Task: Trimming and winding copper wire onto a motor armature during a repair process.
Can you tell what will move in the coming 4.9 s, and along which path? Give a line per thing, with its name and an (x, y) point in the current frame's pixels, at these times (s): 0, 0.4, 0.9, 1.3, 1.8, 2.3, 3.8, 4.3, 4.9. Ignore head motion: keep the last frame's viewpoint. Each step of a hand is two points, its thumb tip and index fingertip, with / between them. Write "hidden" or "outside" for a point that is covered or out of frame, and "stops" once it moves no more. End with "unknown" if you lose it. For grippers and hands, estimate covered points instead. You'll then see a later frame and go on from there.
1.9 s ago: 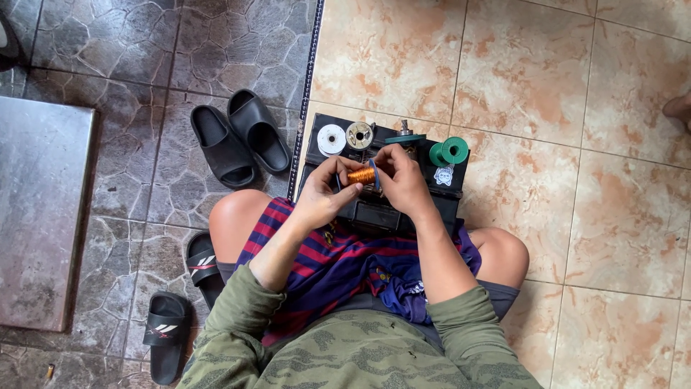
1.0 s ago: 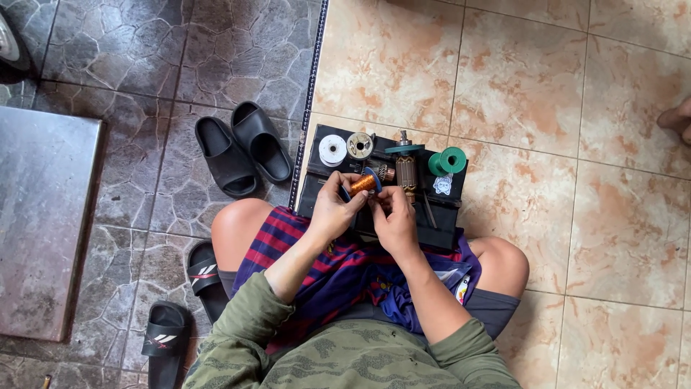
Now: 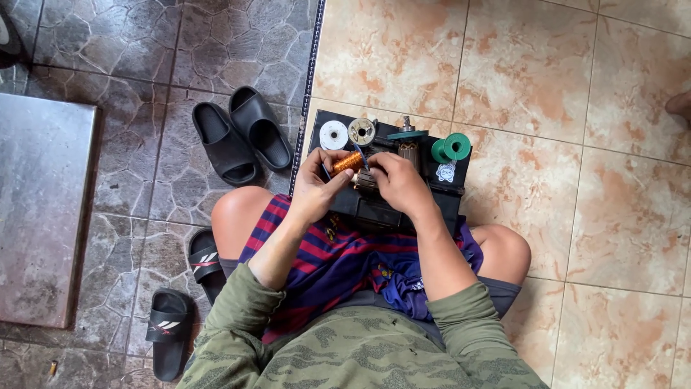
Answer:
blue spool of copper wire: (347, 163) (351, 171) (344, 177) (345, 178) (343, 175) (341, 175) (352, 189) (354, 188) (363, 220)
motor armature with cream shaft sleeve: (366, 180) (368, 180) (369, 175) (369, 175) (368, 176) (367, 176) (380, 178) stops
left hand: (355, 172)/(331, 173) (358, 182)/(334, 180) (352, 191)/(329, 189) (352, 190)/(330, 189) (348, 186)/(326, 185) (348, 188)/(325, 187) (358, 201)/(337, 198) (361, 196)/(340, 195) (366, 233)/(348, 228)
right hand: (373, 170)/(368, 164) (360, 190)/(365, 173) (369, 192)/(376, 167) (364, 190)/(374, 166) (361, 196)/(373, 165) (360, 189)/(373, 166) (379, 193)/(390, 176) (365, 184)/(363, 179) (392, 209)/(388, 208)

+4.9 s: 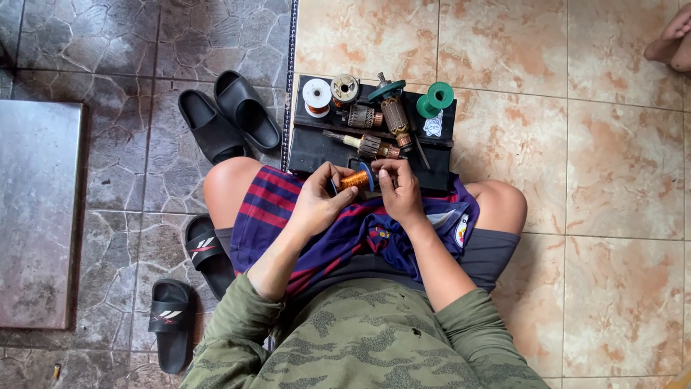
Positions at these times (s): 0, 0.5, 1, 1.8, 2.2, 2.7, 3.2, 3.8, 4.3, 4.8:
blue spool of copper wire: (354, 180) (352, 179) (349, 179) (336, 171) (332, 173) (335, 176) (335, 178) (334, 171) (347, 162) (357, 132)
left hand: (358, 193)/(339, 190) (355, 192)/(338, 190) (355, 192)/(336, 190) (343, 177)/(318, 179) (339, 182)/(314, 183) (341, 186)/(317, 188) (340, 188)/(316, 188) (338, 177)/(313, 181) (336, 153)/(328, 159) (358, 128)/(342, 124)
right hand: (383, 170)/(379, 170) (378, 155)/(381, 154) (368, 145)/(369, 145) (381, 156)/(389, 145) (388, 154)/(392, 153) (376, 148)/(378, 149) (358, 138)/(356, 138) (370, 221)/(359, 216) (364, 199)/(359, 205) (371, 151)/(371, 155)

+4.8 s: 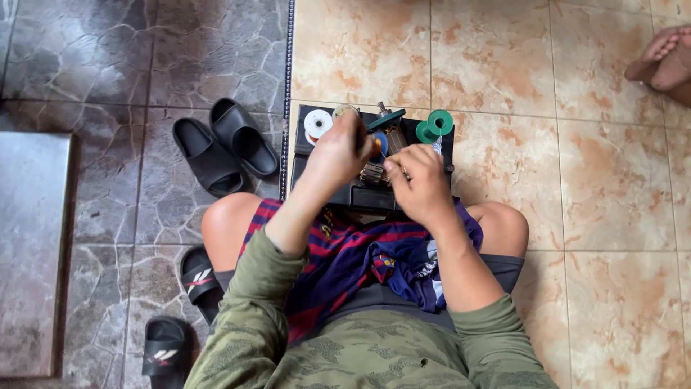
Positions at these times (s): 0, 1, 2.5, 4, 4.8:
blue spool of copper wire: (373, 145) (386, 135) (373, 134) (383, 171) (392, 135)
motor armature with cream shaft sleeve: (371, 173) (371, 173) (383, 150) (390, 144) (392, 152)
left hand: (373, 141)/(358, 137) (392, 152)/(370, 129) (383, 148)/(372, 126) (393, 162)/(378, 159) (396, 143)/(381, 140)

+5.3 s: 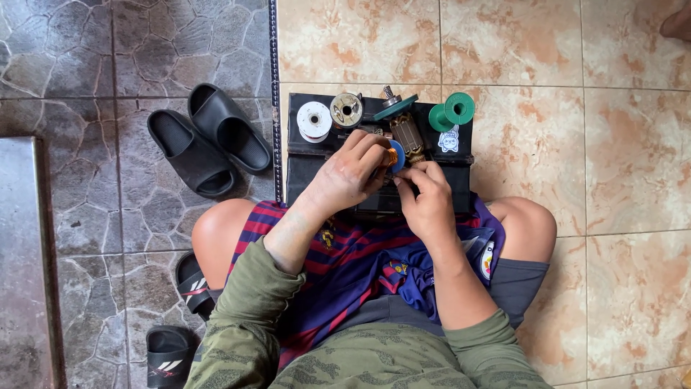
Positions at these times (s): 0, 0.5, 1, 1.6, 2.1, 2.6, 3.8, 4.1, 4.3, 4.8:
blue spool of copper wire: (389, 157) (384, 152) (378, 149) (377, 148) (376, 149) (363, 139) (366, 147) stops
motor armature with cream shaft sleeve: (389, 176) (385, 173) (383, 174) (384, 171) (383, 173) (381, 173) (377, 173) (372, 175) stops
left hand: (387, 164)/(382, 164) (386, 159)/(368, 167) (384, 157)/(361, 163) (385, 155)/(358, 159) (385, 157)/(358, 161) (375, 148)/(342, 149) (381, 155)/(347, 152) stops
right hand: (399, 179)/(396, 175) (393, 176)/(390, 173) (386, 174)/(384, 173) (398, 183)/(402, 185) (398, 180)/(404, 187) (390, 180)/(395, 184) (375, 166)/(378, 168) (369, 163)/(374, 172) (368, 165)/(373, 175) (367, 181)/(372, 178)

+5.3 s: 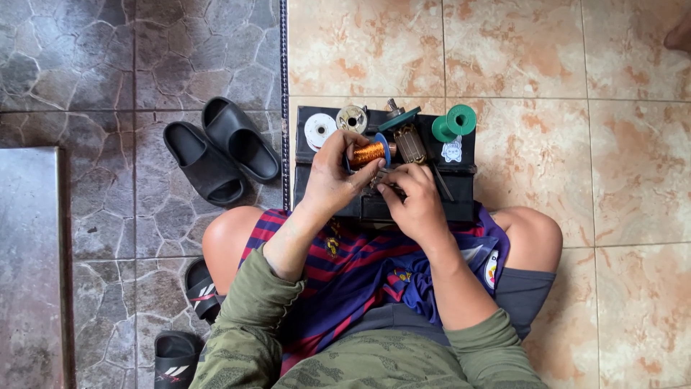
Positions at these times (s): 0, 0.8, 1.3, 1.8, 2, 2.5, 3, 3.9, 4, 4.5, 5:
blue spool of copper wire: (367, 152) (369, 153) (377, 160) (368, 156) (364, 157) (358, 158) (359, 154) (376, 212) (377, 213) (359, 161) (358, 164)
motor armature with cream shaft sleeve: (378, 180) (385, 180) (387, 181) (385, 181) (382, 181) (376, 182) (384, 182) (397, 186) (397, 186) (380, 187) (380, 187)
left hand: (383, 162)/(353, 160) (383, 160)/(356, 157) (390, 169)/(363, 166) (384, 163)/(361, 159) (382, 166)/(348, 167) (379, 166)/(341, 169) (376, 160)/(339, 164) (386, 234)/(354, 205) (385, 234)/(356, 207) (381, 170)/(341, 158) (378, 176)/(338, 161)
right hand: (381, 187)/(383, 184) (393, 189)/(393, 184) (399, 192)/(399, 186) (402, 185)/(403, 178) (395, 178)/(392, 176) (372, 181)/(374, 181) (410, 190)/(408, 188) (402, 160)/(401, 162) (403, 157)/(401, 160) (386, 182)/(382, 179) (384, 186)/(379, 184)

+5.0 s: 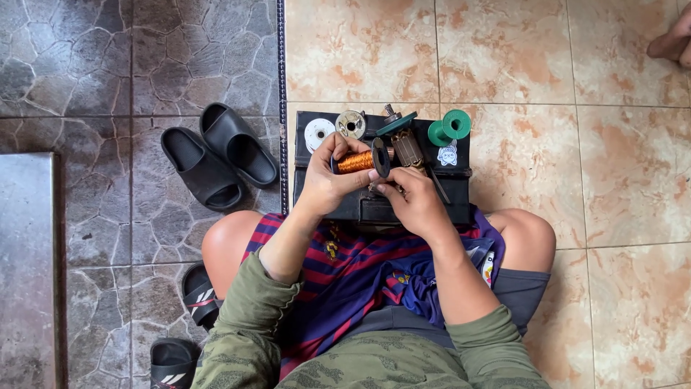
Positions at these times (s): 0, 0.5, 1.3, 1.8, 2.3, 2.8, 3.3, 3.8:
blue spool of copper wire: (357, 162) (353, 157) (352, 159) (355, 165) (377, 209) (367, 161) (359, 162) (358, 163)
left hand: (376, 174)/(338, 160) (371, 165)/(334, 157) (369, 167)/(332, 157) (374, 177)/(337, 162) (379, 231)/(360, 202) (378, 173)/(359, 161) (381, 172)/(342, 159) (378, 175)/(339, 161)
right hand: (381, 185)/(377, 183) (401, 199)/(400, 194) (401, 184)/(404, 176) (393, 176)/(394, 168) (392, 173)/(394, 170) (395, 182)/(396, 169) (384, 181)/(376, 177) (382, 182)/(375, 183)

